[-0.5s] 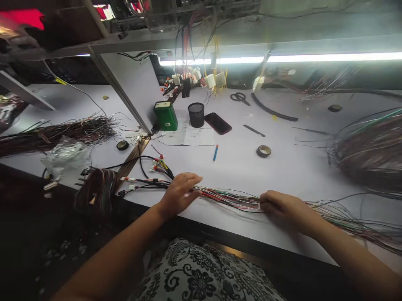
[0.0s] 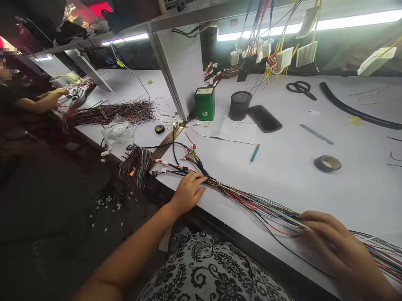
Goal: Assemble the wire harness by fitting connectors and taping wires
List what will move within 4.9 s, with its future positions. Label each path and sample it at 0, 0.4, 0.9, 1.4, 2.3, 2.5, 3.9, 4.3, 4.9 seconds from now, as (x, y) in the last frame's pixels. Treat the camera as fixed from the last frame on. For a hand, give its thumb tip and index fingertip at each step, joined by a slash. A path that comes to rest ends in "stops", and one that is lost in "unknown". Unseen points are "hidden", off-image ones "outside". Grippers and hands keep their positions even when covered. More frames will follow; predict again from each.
multicolored wire harness with connectors: (258, 205) (255, 205) (255, 204) (253, 204) (267, 207) (261, 208) (256, 205) stops
left hand: (204, 188)/(209, 179) (203, 185)/(204, 181) (203, 181)/(202, 181) (205, 184)/(204, 185) (209, 181)/(206, 181) (207, 184)/(207, 182) stops
right hand: (308, 231)/(300, 228) (309, 232)/(301, 239) (297, 227)/(298, 210) (299, 227)/(307, 228) (309, 235)/(301, 225) (303, 242)/(293, 234) (293, 239)/(291, 237) (293, 241)/(292, 238) (291, 242)/(292, 239)

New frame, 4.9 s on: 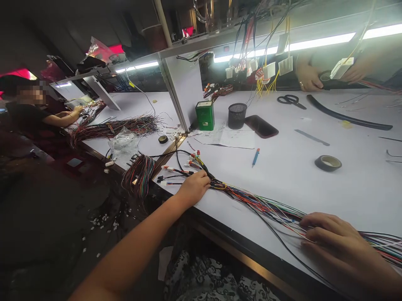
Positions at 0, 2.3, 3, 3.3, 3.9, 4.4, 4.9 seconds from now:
multicolored wire harness with connectors: (264, 206) (264, 206) (276, 218) (275, 220) (284, 222) (284, 227) (287, 235)
left hand: (209, 184)/(209, 187) (213, 180)/(211, 180) (229, 193)/(224, 198) (229, 196)/(224, 202) (231, 202)/(226, 198) (233, 205)/(222, 200) (228, 204)/(249, 184)
right hand: (306, 247)/(307, 243) (321, 230)/(320, 229) (232, 197)/(234, 200) (233, 200)/(229, 201) (251, 223)/(246, 218) (239, 209)/(227, 184) (240, 211)/(239, 210)

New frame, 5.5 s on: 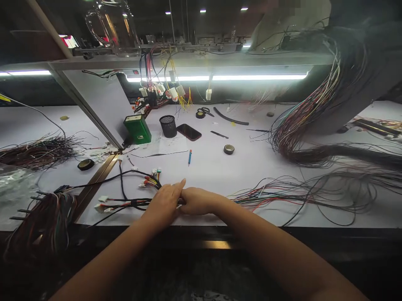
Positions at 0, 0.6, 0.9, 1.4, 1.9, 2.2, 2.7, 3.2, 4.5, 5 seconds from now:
multicolored wire harness with connectors: (223, 203) (207, 201) (208, 198) (190, 203) (199, 211) (199, 216) (202, 228) (199, 227) (199, 237) (199, 239)
left hand: (179, 204)/(187, 184) (168, 199)/(175, 194) (172, 197)/(175, 192) (164, 209)/(160, 198) (163, 215)/(162, 212) (163, 217)/(162, 214) (155, 225)/(155, 226) (157, 222)/(159, 226) (159, 225)/(157, 224) (155, 229)/(155, 232)
right hand: (181, 212)/(178, 208) (223, 206)/(230, 209) (231, 207)/(220, 185) (192, 204)/(197, 208) (162, 217)/(164, 212) (161, 217)/(161, 212) (168, 216)/(169, 217) (163, 219)/(166, 216) (159, 224)/(170, 235) (158, 226)/(164, 237)

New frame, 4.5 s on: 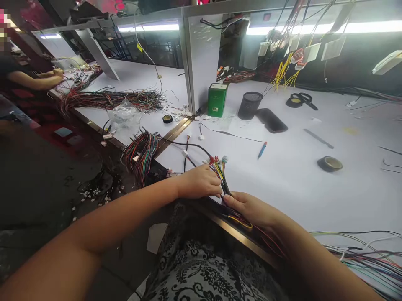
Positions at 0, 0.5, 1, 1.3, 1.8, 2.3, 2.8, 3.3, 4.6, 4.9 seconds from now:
multicolored wire harness with connectors: (264, 236) (264, 238) (263, 240) (263, 241) (272, 237) (281, 249) (276, 239) (265, 191) (270, 195) (270, 195)
left hand: (219, 196)/(215, 193) (214, 197)/(211, 198) (221, 213)/(211, 196) (218, 210)/(209, 193) (223, 199)/(215, 188) (249, 206)/(247, 204) (249, 189)/(251, 181) (221, 144)/(221, 140) (216, 145)/(217, 145) (218, 143)/(217, 143)
right hand: (224, 196)/(226, 210) (224, 198)/(221, 209) (221, 201)/(223, 211) (222, 213)/(222, 213) (231, 202)/(223, 196) (234, 204)/(237, 221) (233, 207)/(244, 220) (291, 221)/(282, 194) (315, 224)/(307, 217) (306, 226)/(306, 230)

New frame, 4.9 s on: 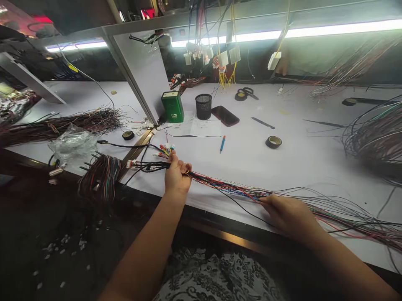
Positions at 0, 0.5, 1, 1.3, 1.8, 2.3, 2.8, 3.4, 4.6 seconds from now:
multicolored wire harness with connectors: (230, 188) (224, 190) (226, 191) (225, 190) (227, 191) (226, 192) (235, 192) (225, 195) (226, 200)
left hand: (175, 153)/(175, 153) (175, 153)/(174, 158) (174, 156)/(174, 155) (173, 157)/(173, 156) (173, 157)/(173, 157) (177, 157)/(176, 158) (175, 157)/(174, 158) (172, 167)/(178, 163) (182, 192)/(181, 193)
right hand: (264, 205)/(266, 209) (234, 192)/(232, 194) (242, 194)/(239, 197) (237, 195)/(238, 199) (245, 198)/(241, 199) (243, 198)/(239, 195) (216, 186)/(216, 188) (227, 205)/(222, 174) (186, 188)/(191, 190)

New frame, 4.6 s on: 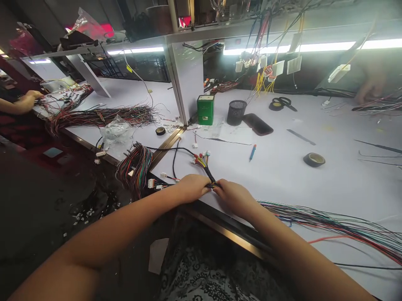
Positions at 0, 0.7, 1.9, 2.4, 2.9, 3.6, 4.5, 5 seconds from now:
multicolored wire harness with connectors: (259, 209) (274, 190) (274, 193) (274, 193) (266, 192) (264, 189) (278, 194) (283, 186)
black tape roll: (314, 160) (314, 160) hidden hidden (222, 198) (217, 188) hidden hidden
left hand: (211, 191)/(210, 192) (221, 179)/(218, 182) (220, 181)/(217, 182) (219, 182)/(217, 182) (216, 182)/(216, 179) (213, 177)/(217, 174) (215, 180)/(214, 178) (213, 181)/(216, 179)
right hand: (216, 188)/(219, 191) (287, 157)/(287, 153) unknown

